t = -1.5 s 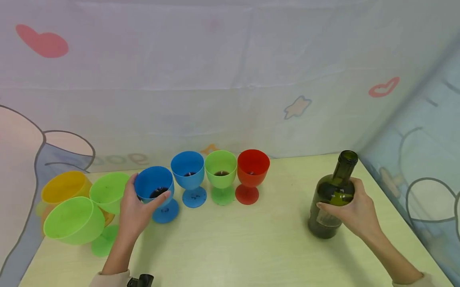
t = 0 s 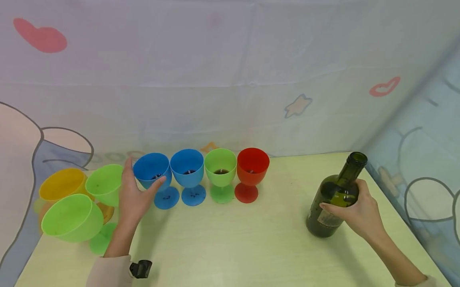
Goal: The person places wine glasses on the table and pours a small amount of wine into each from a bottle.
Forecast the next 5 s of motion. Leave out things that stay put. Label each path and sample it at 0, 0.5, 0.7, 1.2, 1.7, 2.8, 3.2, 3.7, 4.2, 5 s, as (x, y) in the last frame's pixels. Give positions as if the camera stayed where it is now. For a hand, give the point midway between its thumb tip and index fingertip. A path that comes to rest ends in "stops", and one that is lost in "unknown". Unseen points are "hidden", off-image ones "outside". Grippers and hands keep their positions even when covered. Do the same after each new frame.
dark green wine bottle: (333, 201) (337, 202) (337, 202) (337, 203) (338, 203) (334, 202) (330, 201) (328, 201) (323, 199) (332, 199)
green plastic goblet: (108, 187) (108, 187) (108, 187) (115, 192) (115, 195) (132, 207) (172, 211) (208, 213) (225, 212) (239, 213)
left hand: (151, 165) (124, 172) (116, 171) (113, 174) (113, 178) (126, 186) (169, 194) (207, 197) (224, 198) (239, 204)
right hand: (328, 189) (333, 190) (334, 191) (334, 191) (334, 191) (329, 191) (324, 192) (321, 192) (313, 194) (304, 195)

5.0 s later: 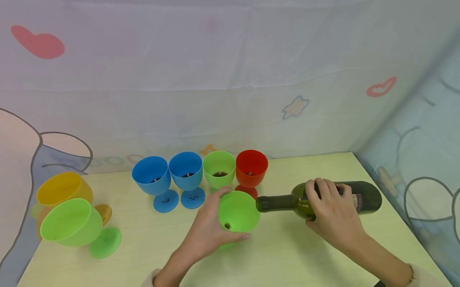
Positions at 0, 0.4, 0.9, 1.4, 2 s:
dark green wine bottle: (331, 200) (336, 196) (340, 192) (341, 189) (342, 188)
right hand: (303, 197) (301, 195) (303, 193) (303, 190) (303, 186)

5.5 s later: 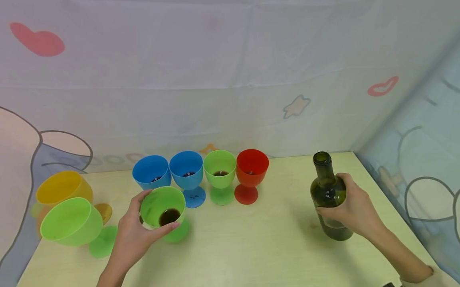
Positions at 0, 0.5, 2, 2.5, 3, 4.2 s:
green plastic goblet: (165, 213) (141, 214) (119, 193) (118, 189) (121, 186) (120, 185)
left hand: (167, 200) (141, 200) (115, 178) (115, 174) (117, 170) (69, 205)
right hand: (319, 189) (322, 186) (325, 188) (325, 189) (327, 190) (329, 191)

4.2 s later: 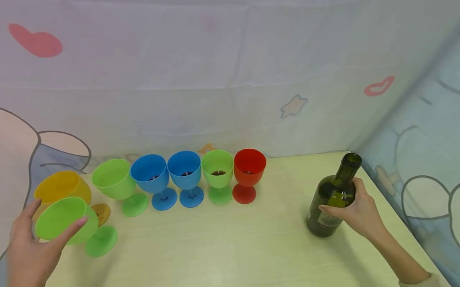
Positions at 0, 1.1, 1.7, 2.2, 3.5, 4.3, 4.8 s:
dark green wine bottle: (331, 201) (332, 202) (330, 200) (324, 201) (312, 205) (329, 193) (334, 187)
green plastic goblet: (75, 226) (74, 226) (93, 225) (152, 214) (224, 210) (240, 213) (241, 216)
left hand: (67, 205) (71, 211) (94, 208) (154, 200) (228, 201) (243, 208) (243, 209)
right hand: (326, 190) (327, 190) (324, 190) (316, 191) (298, 200) (295, 190) (298, 188)

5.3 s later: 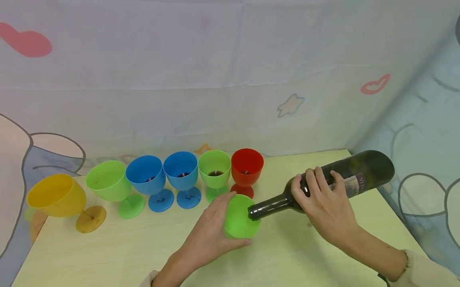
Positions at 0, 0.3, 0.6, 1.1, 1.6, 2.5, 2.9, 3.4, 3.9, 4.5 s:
dark green wine bottle: (335, 184) (335, 184) (336, 183) (336, 183) (336, 183) (329, 197) (324, 202) (315, 202) (316, 198) (323, 198)
green plastic goblet: (239, 217) (239, 217) (239, 217) (238, 216) (238, 216) (236, 216) (233, 217) (222, 220) (212, 221) (194, 224)
left hand: (241, 211) (242, 211) (242, 212) (241, 211) (240, 210) (239, 210) (236, 210) (226, 211) (214, 210) (197, 212)
right hand: (297, 191) (297, 193) (298, 191) (298, 185) (298, 184) (296, 195) (298, 200) (302, 197) (308, 193) (315, 188)

